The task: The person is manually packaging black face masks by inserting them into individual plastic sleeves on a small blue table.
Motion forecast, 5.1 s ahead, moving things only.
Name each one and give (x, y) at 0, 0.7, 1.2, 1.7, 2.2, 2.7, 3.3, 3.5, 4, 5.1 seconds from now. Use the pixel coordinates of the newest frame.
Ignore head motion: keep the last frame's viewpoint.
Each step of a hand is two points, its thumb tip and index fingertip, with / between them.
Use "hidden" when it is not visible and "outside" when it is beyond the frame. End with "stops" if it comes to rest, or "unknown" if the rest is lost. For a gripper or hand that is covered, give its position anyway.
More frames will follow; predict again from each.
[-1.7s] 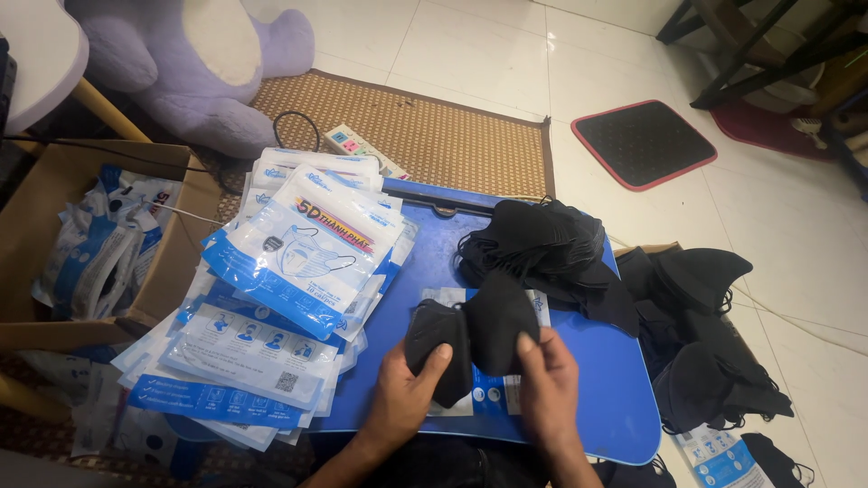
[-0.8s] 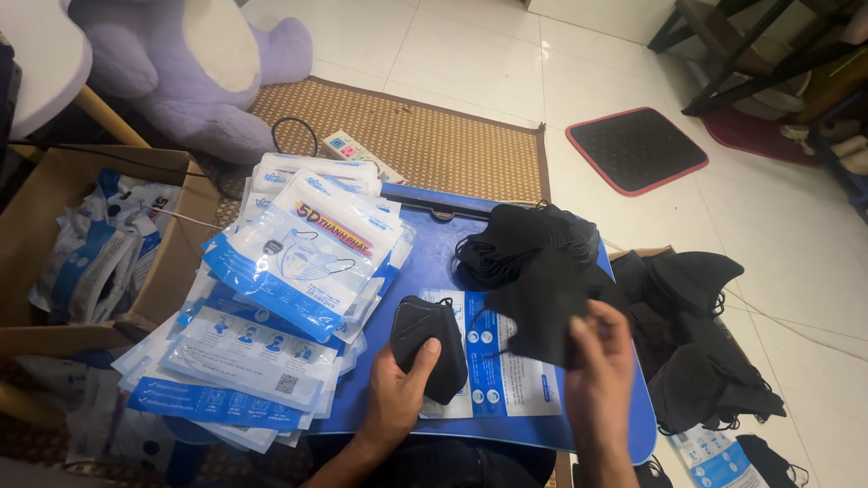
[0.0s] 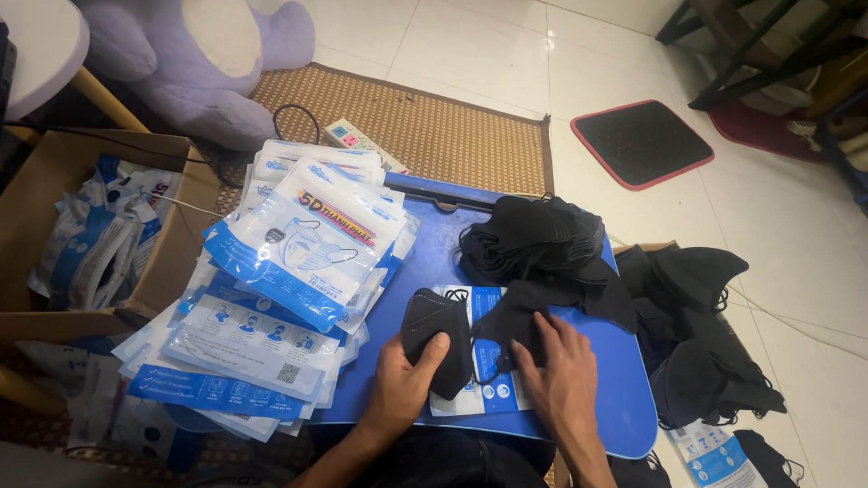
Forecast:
stack of black face masks: (437, 340) (450, 358) (448, 356) (441, 345) (454, 345) stops
black face mask: hidden hidden hidden hidden hidden hidden hidden (548, 339) (710, 341) (644, 404)
left hand: (443, 342)/(452, 340) (453, 354)/(459, 349) (451, 351)/(459, 344) (428, 336)/(446, 341) (428, 338)/(443, 360) (463, 363)/(463, 320) (450, 350)/(463, 353) (441, 345)/(453, 331) (443, 347)/(457, 334) (430, 334)/(458, 338)
right hand: (515, 349)/(539, 319) (499, 354)/(519, 317) (506, 353)/(523, 315) (454, 394)/(482, 341) (436, 408)/(464, 337) (451, 399)/(467, 342) (499, 379)/(498, 365) (581, 355)/(573, 356) (757, 370)/(756, 354) (678, 419)/(679, 406)

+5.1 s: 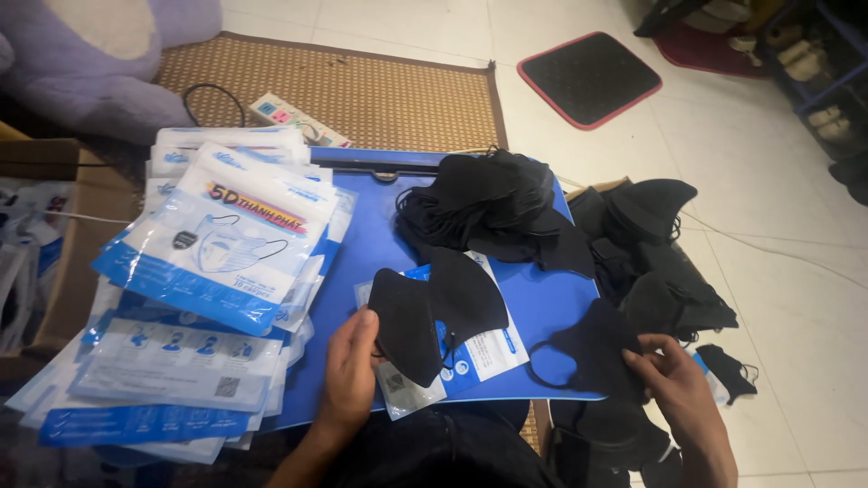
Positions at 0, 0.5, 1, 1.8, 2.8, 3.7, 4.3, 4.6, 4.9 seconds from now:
stack of black face masks: (406, 325) (400, 324) (403, 325) (421, 343) (562, 302) (549, 294) stops
left hand: (371, 319)/(403, 317) (360, 318)/(401, 310) (383, 324)/(403, 304) (402, 333)/(424, 329) (425, 352)/(440, 342) stops
right hand: (631, 357)/(631, 345) (623, 356)/(626, 362) (613, 356)/(612, 355) (453, 372)/(455, 314) (587, 314)/(621, 282) (605, 313)/(620, 290) (614, 323)/(625, 313) (649, 317)/(692, 289) (613, 328)/(650, 299)

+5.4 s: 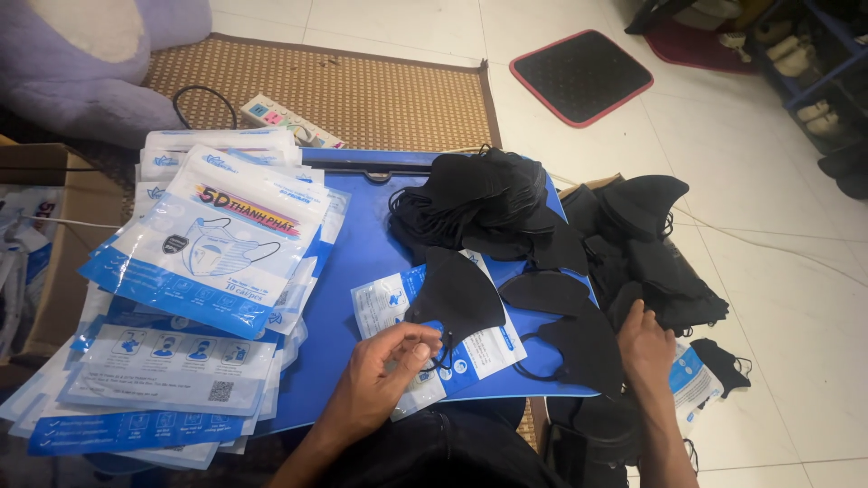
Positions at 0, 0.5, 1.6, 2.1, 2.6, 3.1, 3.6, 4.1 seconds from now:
stack of black face masks: (544, 293) (544, 293) (544, 293) (544, 293) (533, 297) (539, 278) (400, 319) (410, 328)
black face mask: (456, 296) (456, 296) (443, 296) (387, 322) (404, 348) (404, 350) hidden hidden
left hand: (426, 353)/(438, 341) (426, 352)/(438, 340) (411, 348)/(426, 341) (395, 339)/(407, 355) (405, 342)/(408, 363) (396, 339)/(407, 353) (383, 334)/(397, 371) (391, 333)/(401, 364)
right hand: (622, 327)/(643, 302) (611, 327)/(643, 308) (469, 308)/(475, 275) (404, 373)/(400, 338) (539, 314)/(556, 270) (538, 301)/(548, 287) (396, 369)/(408, 312) (417, 357)/(428, 298)

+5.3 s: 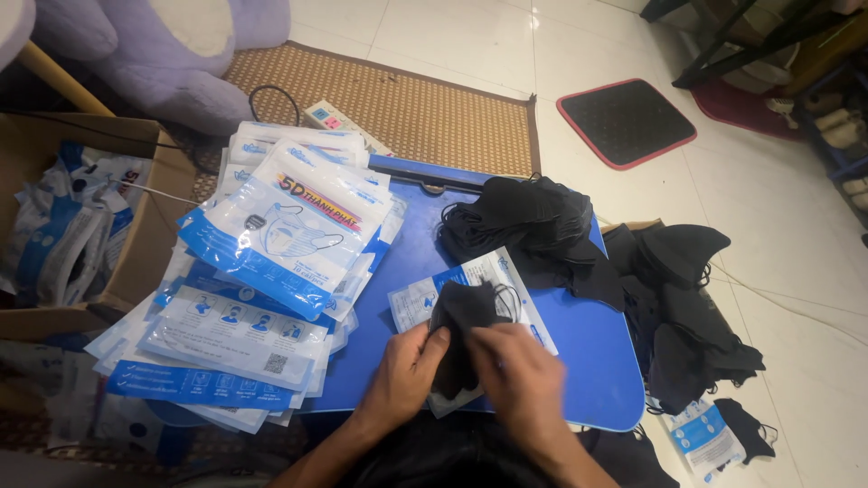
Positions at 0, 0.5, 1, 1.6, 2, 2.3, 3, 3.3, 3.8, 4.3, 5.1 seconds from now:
stack of black face masks: (458, 339) (452, 326) (456, 316) (458, 322) (455, 318) (445, 307) (455, 329) (457, 330) (457, 327) (452, 326) (438, 315)
bunch of black face masks: hidden hidden hidden hidden hidden (517, 205) (511, 200) (507, 200) (557, 197) (630, 238) (654, 246)
left hand: (444, 334)/(445, 360) (437, 330)/(441, 355) (430, 329)/(443, 356) (442, 337)/(443, 361) (435, 332)/(433, 362) (438, 335)/(442, 344) (436, 328)/(449, 337) (437, 328)/(451, 333) (432, 327)/(447, 332) (426, 325)/(438, 332) (412, 322)/(425, 327)
right hand: (472, 350)/(475, 333) (476, 329)/(469, 295) (448, 352)/(463, 302) (476, 342)/(483, 298) (466, 352)/(466, 308) (438, 378)/(436, 332) (505, 203)/(545, 203) (506, 215)/(522, 192) (580, 193)/(591, 180) (661, 222)/(660, 203) (612, 296)/(608, 280)

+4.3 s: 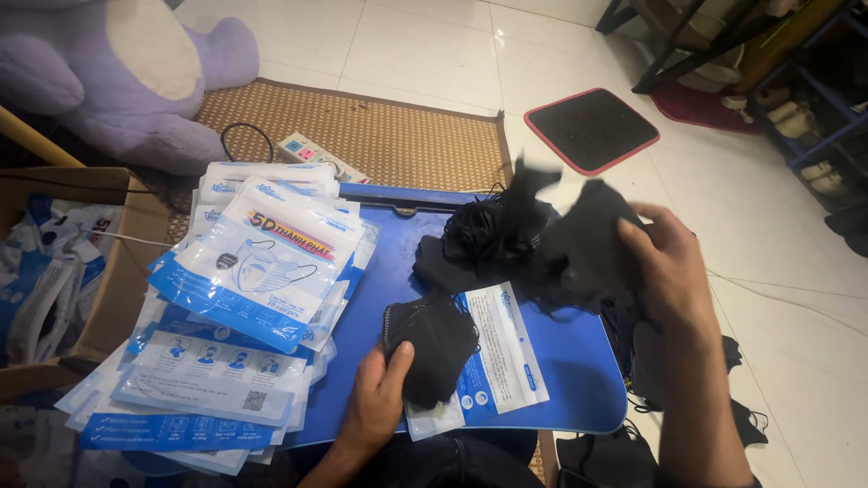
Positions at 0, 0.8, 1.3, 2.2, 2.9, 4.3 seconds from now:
stack of black face masks: (430, 347) (415, 338) (414, 343) (415, 348) (420, 337) (420, 347)
bunch of black face masks: (591, 247) (613, 252) (543, 298) (535, 308) stops
right hand: (622, 228)/(620, 210) (586, 304)/(579, 288) (534, 337)/(539, 322) (514, 266)/(512, 252) (419, 360)/(410, 334) (561, 329)/(557, 315)

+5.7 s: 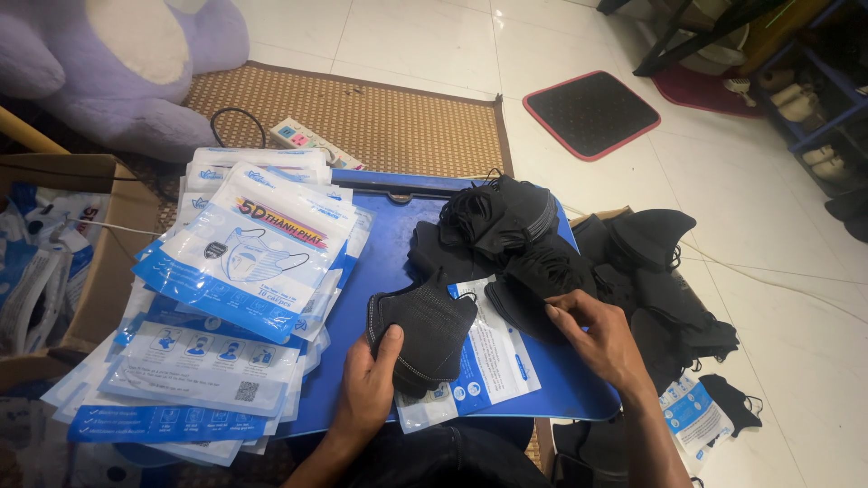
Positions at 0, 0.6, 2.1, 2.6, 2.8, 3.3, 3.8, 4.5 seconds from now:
stack of black face masks: (422, 333) (434, 341) (452, 346) (452, 346) (452, 347) (439, 342) (429, 341) (427, 339)
black face mask: hidden hidden hidden hidden hidden hidden (546, 285) (628, 261)
left hand: (394, 334)/(410, 347) (416, 347)/(427, 345) (426, 378)/(445, 343) (426, 379)/(444, 344) (429, 382)/(444, 344) (420, 355)/(420, 333) (411, 349)/(415, 338) (400, 344)/(410, 336)
right hand: (552, 314)/(556, 323) (552, 317)/(553, 320) (552, 321)/(554, 326) (550, 324)/(554, 328) (550, 324)/(554, 329) (550, 325)/(550, 326) (539, 335)/(546, 334) (667, 278)/(658, 281)

